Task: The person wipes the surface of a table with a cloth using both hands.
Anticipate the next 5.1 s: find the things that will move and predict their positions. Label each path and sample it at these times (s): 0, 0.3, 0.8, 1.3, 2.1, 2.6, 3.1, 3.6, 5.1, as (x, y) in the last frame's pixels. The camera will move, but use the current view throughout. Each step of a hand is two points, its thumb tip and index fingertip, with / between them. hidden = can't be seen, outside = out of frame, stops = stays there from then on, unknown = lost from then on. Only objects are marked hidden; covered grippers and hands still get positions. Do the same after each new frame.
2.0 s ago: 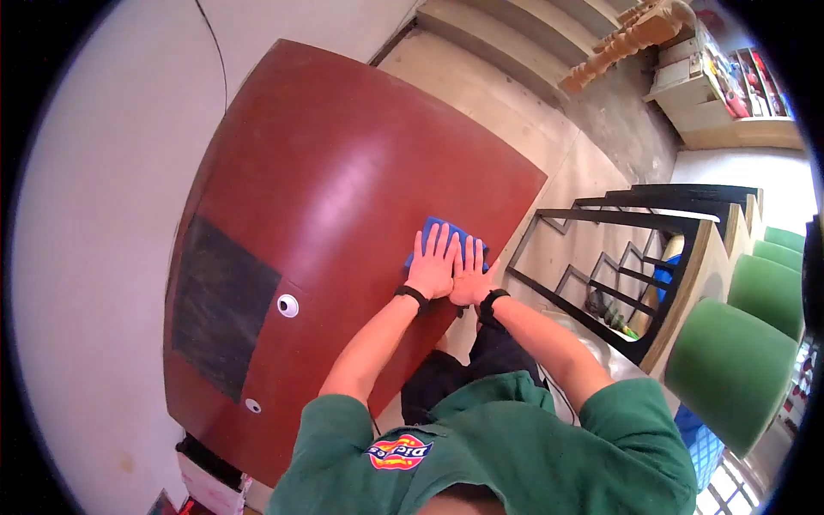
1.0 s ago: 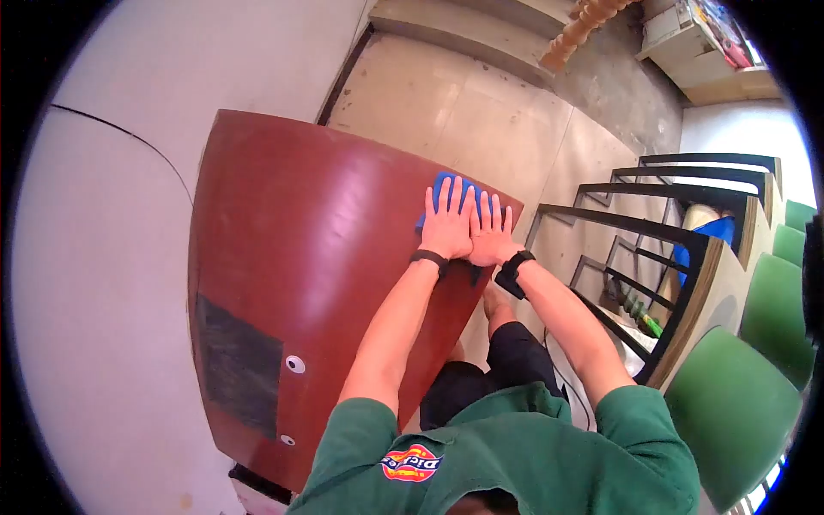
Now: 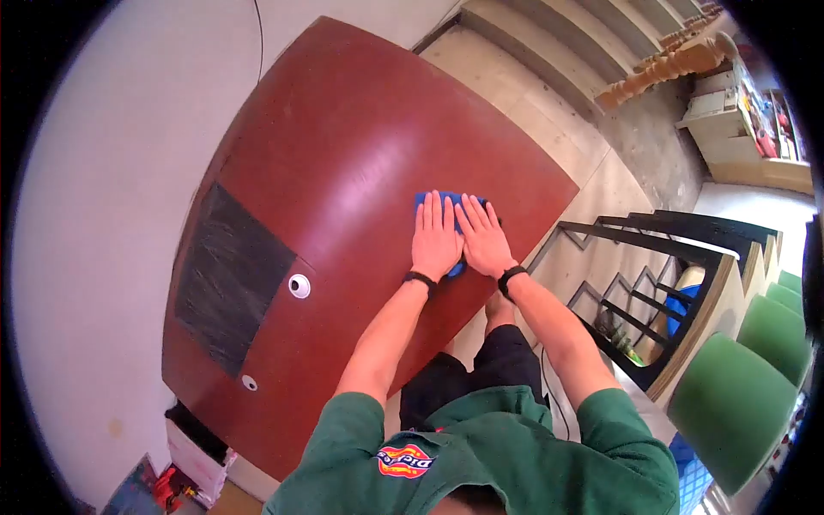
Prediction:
blue cloth: (455, 227) (450, 182) (441, 130) (437, 163) (375, 216) (345, 170) (355, 187) (383, 292) (301, 216)
left hand: (458, 230)/(446, 199) (455, 186)/(440, 155) (445, 131)/(428, 107) (442, 166)/(425, 139) (380, 216)/(355, 198) (350, 171)/(326, 157) (358, 188)/(334, 174) (389, 298)/(366, 280) (309, 220)/(287, 210)
right hand: (464, 234)/(460, 206) (459, 188)/(454, 159) (449, 133)/(438, 109) (448, 168)/(438, 140) (384, 217)/(368, 195) (354, 171)/(335, 153) (359, 189)/(344, 170) (391, 300)/(377, 276) (311, 220)/(294, 204)

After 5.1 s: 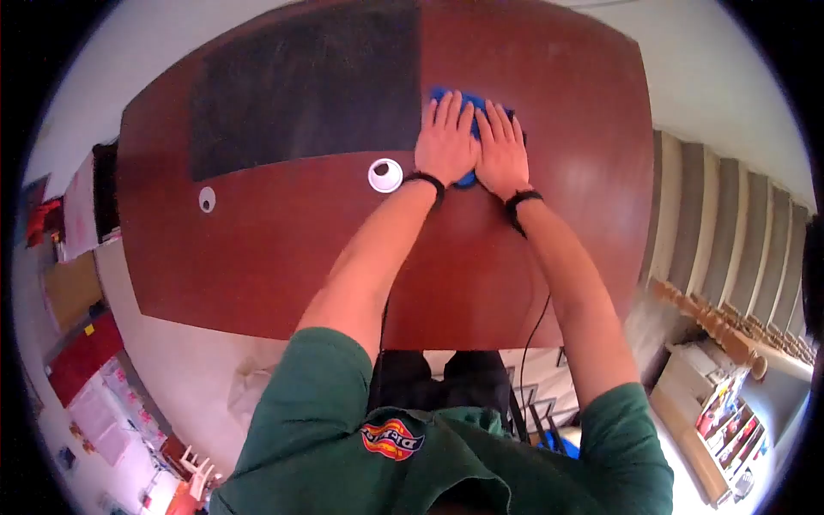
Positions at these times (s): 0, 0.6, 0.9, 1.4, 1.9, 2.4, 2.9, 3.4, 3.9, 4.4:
blue cloth: (472, 131) (397, 260) (380, 227) (370, 212) (351, 257) (290, 281) (253, 191) (252, 188) (240, 248) (198, 267)
left hand: (474, 143)/(469, 111) (399, 269)/(388, 238) (379, 237)/(369, 206) (373, 219)/(364, 189) (352, 267)/(342, 236) (294, 289)/(280, 261) (256, 198)/(244, 173) (256, 197)/(244, 172) (239, 255)/(229, 230) (201, 270)/(190, 251)
right hand: (476, 145)/(480, 115) (403, 270)/(401, 238) (382, 240)/(379, 207) (374, 224)/(370, 192) (359, 267)/(354, 235) (296, 291)/(289, 262) (257, 199)/(250, 173) (257, 198)/(251, 171) (245, 254)/(239, 227) (201, 272)/(191, 251)

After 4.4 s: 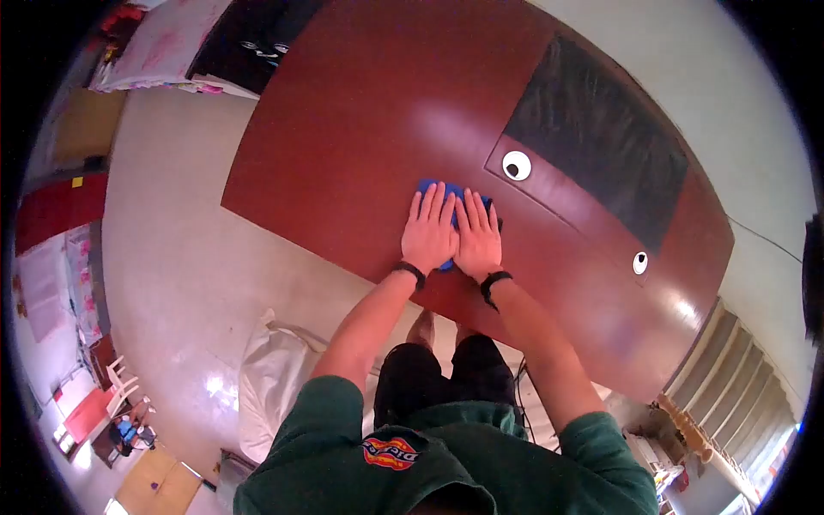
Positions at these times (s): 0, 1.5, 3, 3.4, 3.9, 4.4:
blue cloth: (453, 220) (392, 182) (312, 159) (274, 228) (167, 285) (114, 339)
left hand: (453, 225)/(449, 195) (392, 189)/(387, 158) (312, 165)/(305, 140) (271, 233)/(261, 211) (173, 294)/(155, 272) (120, 341)/(108, 326)
right hand: (455, 229)/(460, 199) (396, 192)/(401, 162) (316, 169)/(316, 138) (281, 229)/(276, 207) (170, 285)/(156, 271) (110, 336)/(97, 331)

